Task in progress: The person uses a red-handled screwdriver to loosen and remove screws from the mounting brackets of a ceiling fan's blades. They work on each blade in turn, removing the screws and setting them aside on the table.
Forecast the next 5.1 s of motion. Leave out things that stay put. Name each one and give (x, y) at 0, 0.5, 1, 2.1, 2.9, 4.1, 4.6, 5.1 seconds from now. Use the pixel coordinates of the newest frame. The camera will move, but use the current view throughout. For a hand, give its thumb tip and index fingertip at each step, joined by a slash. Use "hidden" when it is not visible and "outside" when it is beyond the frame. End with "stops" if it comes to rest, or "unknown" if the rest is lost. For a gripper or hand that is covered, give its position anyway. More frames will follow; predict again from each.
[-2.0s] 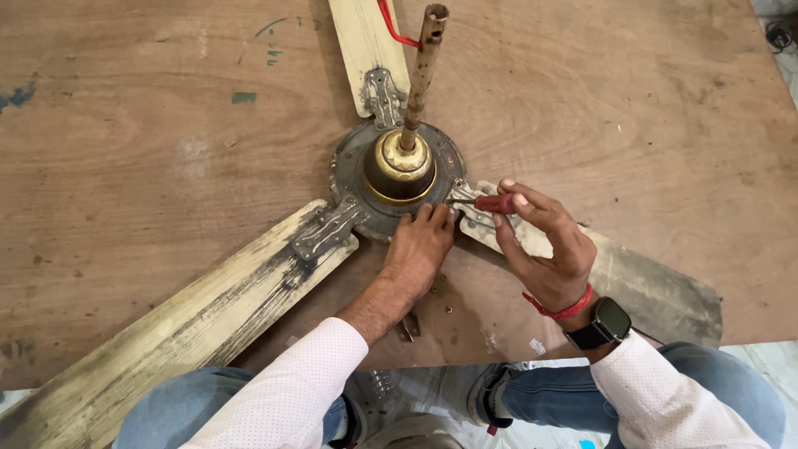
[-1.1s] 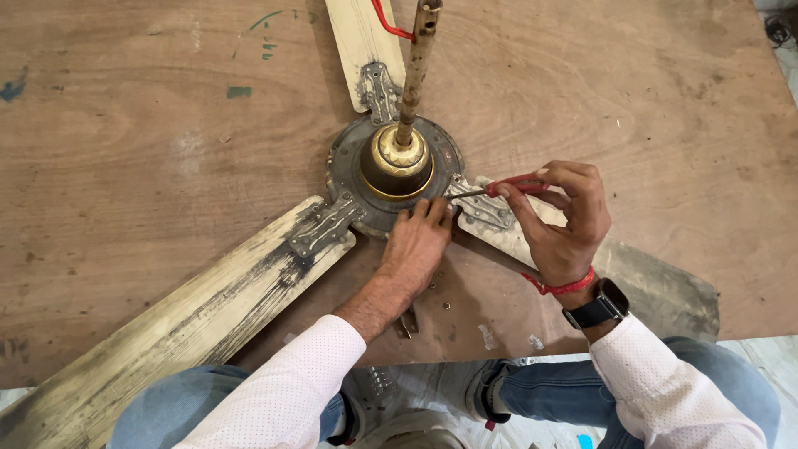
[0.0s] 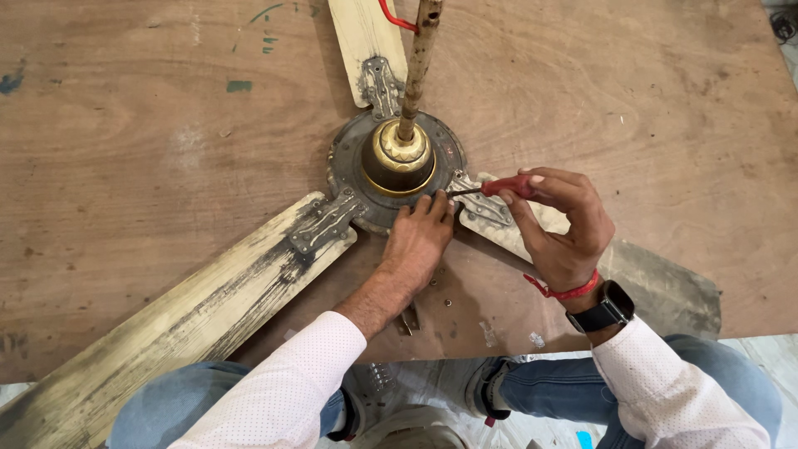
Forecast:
red-handled screwdriver: (497, 187) (497, 188) (497, 196) (490, 195) (495, 166) (485, 175) stops
right hand: (509, 193)/(535, 175) (503, 194)/(537, 185) (500, 200)/(538, 196) (472, 195)/(462, 177) (494, 175)/(474, 149) (495, 167)/(494, 166) (493, 171)/(493, 172) (491, 175)/(494, 178)

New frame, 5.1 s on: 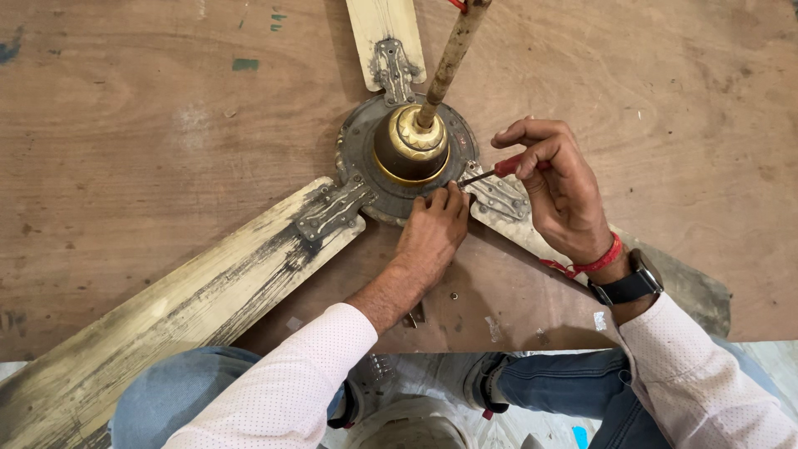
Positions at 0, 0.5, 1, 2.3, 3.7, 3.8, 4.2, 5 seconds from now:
red-handled screwdriver: (506, 167) (504, 169) (500, 163) (501, 167) (490, 173) (491, 172) (500, 172) (500, 168)
right hand: (516, 164)/(521, 167) (506, 173)/(511, 155) (511, 160)/(522, 136) (516, 166)/(526, 149) (503, 169)/(507, 159) (504, 170)/(511, 163) (509, 175)/(519, 163) (519, 173)/(525, 161)

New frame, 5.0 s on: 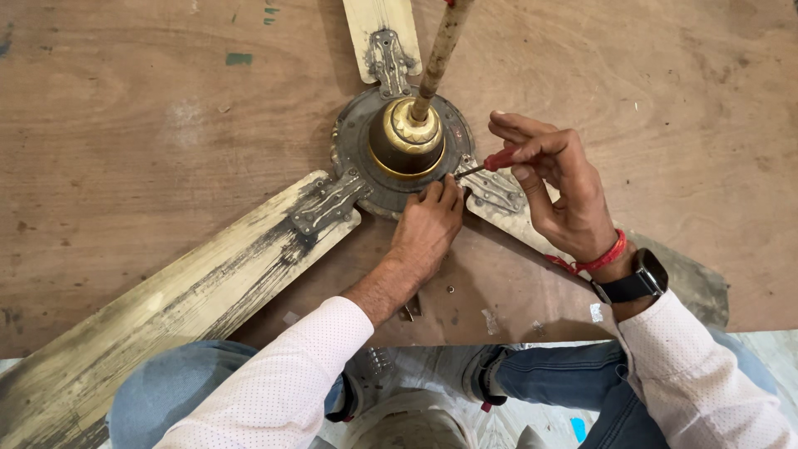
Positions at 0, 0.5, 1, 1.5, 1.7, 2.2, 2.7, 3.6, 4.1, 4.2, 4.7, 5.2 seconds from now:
red-handled screwdriver: (496, 161) (494, 163) (499, 161) (493, 159) (495, 157) (495, 155) (500, 150) stops
right hand: (515, 166)/(522, 153) (497, 165)/(511, 139) (510, 149)/(531, 130) (507, 155)/(522, 137) (513, 153)/(526, 135) (510, 155)/(527, 143) (515, 154)/(535, 136) (515, 146)/(535, 127) (519, 144)/(539, 129) (516, 143)/(539, 132) stops

